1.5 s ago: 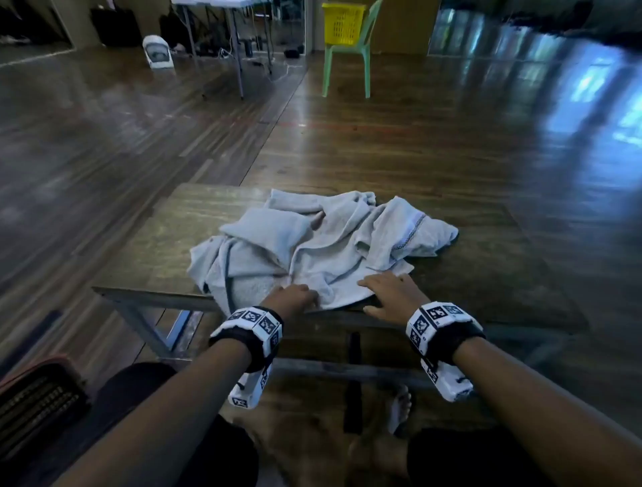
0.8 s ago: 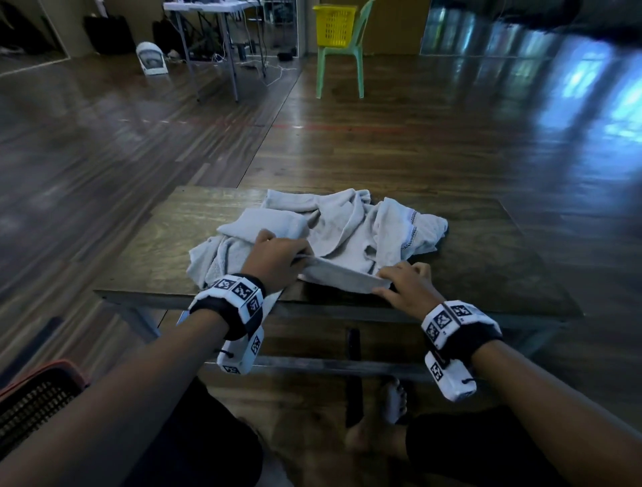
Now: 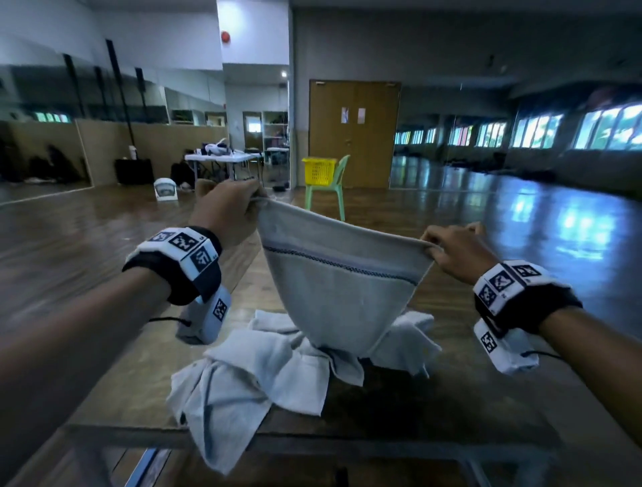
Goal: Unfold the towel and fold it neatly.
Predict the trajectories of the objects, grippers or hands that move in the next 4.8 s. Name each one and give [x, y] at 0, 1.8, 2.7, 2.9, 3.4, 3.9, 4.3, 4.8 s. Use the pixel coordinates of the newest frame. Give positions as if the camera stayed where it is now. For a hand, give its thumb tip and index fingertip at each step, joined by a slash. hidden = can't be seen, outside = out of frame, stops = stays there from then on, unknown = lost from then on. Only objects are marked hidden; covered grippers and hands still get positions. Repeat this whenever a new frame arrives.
white towel with checkered stripe: [341, 281] [357, 279] [344, 232] [337, 274] [337, 429] [337, 420] [340, 412] [335, 399]
left hand: [255, 197]/[263, 202] [242, 146]/[248, 147] [224, 106]/[227, 113] [235, 164]/[233, 171] [255, 397]/[258, 394] [275, 352]/[278, 351] [274, 346]/[275, 352] [279, 336]/[275, 335]
right hand: [425, 243]/[422, 245] [475, 147]/[472, 146] [468, 111]/[465, 107] [454, 167]/[451, 163] [413, 397]/[414, 397] [386, 353]/[385, 353] [383, 351]/[384, 354] [399, 346]/[397, 344]

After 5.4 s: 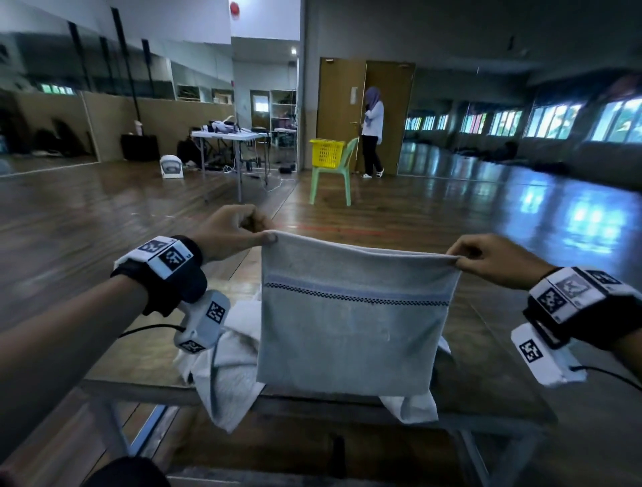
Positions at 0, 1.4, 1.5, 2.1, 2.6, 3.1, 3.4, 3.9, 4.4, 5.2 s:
white towel with checkered stripe: [351, 316] [351, 349] [351, 350] [353, 263] [341, 367] [340, 366] [339, 367] [339, 364] [336, 368] [341, 377]
left hand: [273, 238]/[268, 233] [256, 287]/[258, 295] [267, 283]/[261, 293] [267, 239]/[263, 242] [270, 362]/[265, 363] [282, 324]/[282, 322] [283, 330]/[280, 328] [276, 329]/[279, 330] [266, 350]/[265, 345] [254, 344]/[255, 342]
right hand: [455, 262]/[447, 261] [462, 298]/[454, 300] [454, 289]/[449, 290] [447, 244]/[441, 240] [422, 375]/[416, 373] [398, 334]/[394, 334] [396, 337]/[392, 336] [395, 341]/[392, 337] [414, 363]/[413, 356] [430, 363]/[422, 338]

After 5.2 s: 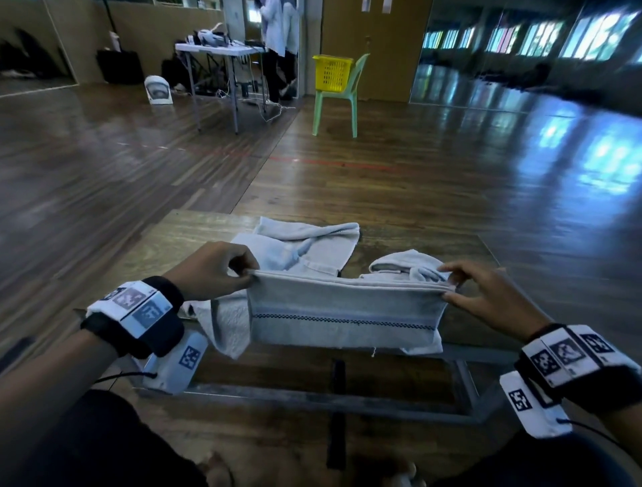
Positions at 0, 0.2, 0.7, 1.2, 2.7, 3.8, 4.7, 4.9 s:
white towel with checkered stripe: [347, 313] [347, 318] [344, 274] [349, 287] [347, 288] [319, 285] [306, 276] [300, 267]
left hand: [253, 279]/[254, 277] [257, 286]/[263, 279] [258, 242]/[262, 235] [271, 309]/[268, 309] [318, 320]/[316, 315] [281, 301]/[270, 304] [284, 281]/[270, 280] [261, 258]/[253, 255]
right hand: [444, 300]/[437, 275] [442, 311]/[437, 300] [431, 259]/[430, 250] [426, 328]/[420, 318] [381, 319]/[382, 319] [328, 256]/[323, 259] [295, 240]/[293, 239] [304, 224]/[301, 220]

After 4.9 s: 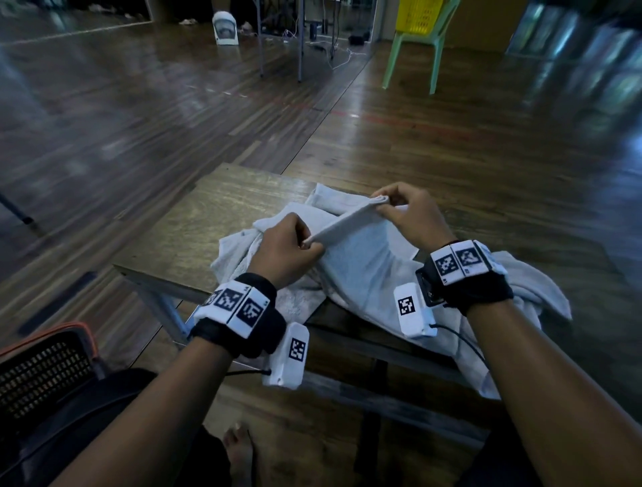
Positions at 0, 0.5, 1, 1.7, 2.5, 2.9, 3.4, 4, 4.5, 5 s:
white towel with checkered stripe: [363, 261] [403, 278] [416, 287] [427, 306] [427, 287] [413, 262] [410, 313] [402, 314] stops
left hand: [316, 244]/[307, 239] [400, 305]/[399, 291] [433, 339]/[439, 325] [436, 291]/[434, 282] [446, 245]/[426, 242] [414, 229]/[405, 229] [387, 264]/[365, 268] [375, 271]/[377, 270] [374, 269]/[378, 270] [372, 267]/[371, 267]
right hand: [376, 205]/[372, 199] [427, 240]/[423, 247] [456, 266]/[451, 263] [458, 282]/[477, 292] [450, 259]/[452, 241] [454, 279]/[456, 267] [451, 275]/[448, 280] [429, 283]/[431, 275] [436, 280]/[436, 279] [435, 274]/[437, 275]

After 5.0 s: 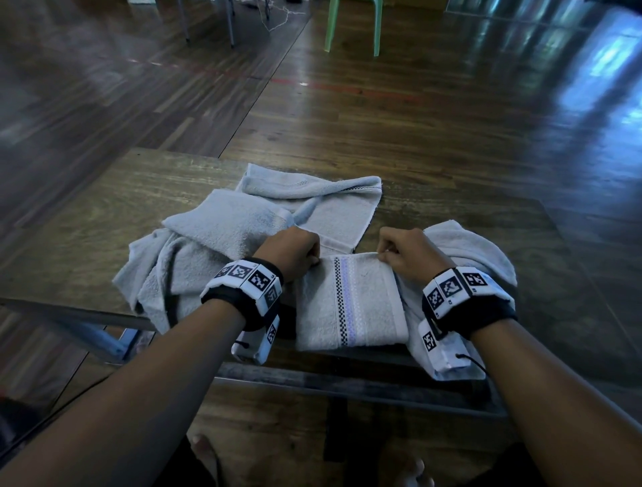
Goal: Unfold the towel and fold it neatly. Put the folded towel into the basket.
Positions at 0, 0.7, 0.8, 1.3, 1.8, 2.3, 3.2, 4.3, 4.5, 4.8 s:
white towel with checkered stripe: [351, 301] [351, 296] [351, 295] [356, 299] [352, 296] [350, 295] [345, 301] outside outside outside
left hand: [315, 256]/[313, 256] [314, 250]/[310, 250] [315, 249]/[312, 248] [345, 272]/[336, 271] [342, 282]/[323, 248] [301, 277]/[289, 278] [306, 293]/[304, 303] unknown
right hand: [383, 255]/[384, 257] [382, 248]/[382, 250] [382, 248]/[383, 248] [373, 270]/[375, 261] [369, 281]/[375, 253] [401, 262]/[401, 280] [379, 284]/[376, 289] [43, 325]/[29, 312] outside outside

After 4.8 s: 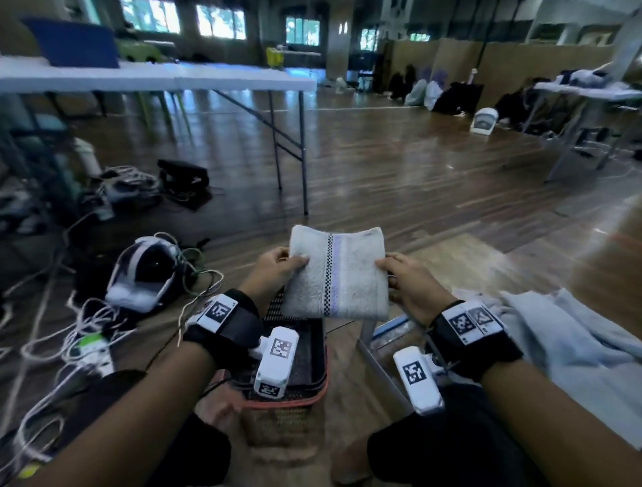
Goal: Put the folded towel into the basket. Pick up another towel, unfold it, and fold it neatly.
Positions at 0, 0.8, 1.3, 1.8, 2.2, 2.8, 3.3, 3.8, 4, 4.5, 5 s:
white towel with checkered stripe: [336, 273] [281, 345] [284, 338] [284, 339] [283, 340] [283, 340] hidden hidden hidden hidden hidden
crumpled white towel: [567, 336] [567, 336] [567, 336] [567, 336] [567, 336] [567, 336] [567, 336] [567, 336] [567, 336] [616, 392] [619, 413]
left hand: [307, 258]/[305, 256] [265, 338]/[262, 342] [269, 332]/[262, 324] [275, 339]/[270, 326] [270, 316]/[265, 321] [339, 221]/[326, 224] [479, 274]/[467, 264] [582, 358]/[574, 351] [602, 367]/[596, 361] [622, 378]/[638, 379] [620, 417]/[613, 415]
right hand: [376, 262]/[369, 260] [296, 338]/[295, 341] [295, 332]/[307, 324] [287, 341]/[296, 328] [290, 318]/[297, 320] [380, 237]/[396, 242] [546, 309]/[556, 312] outside outside outside outside

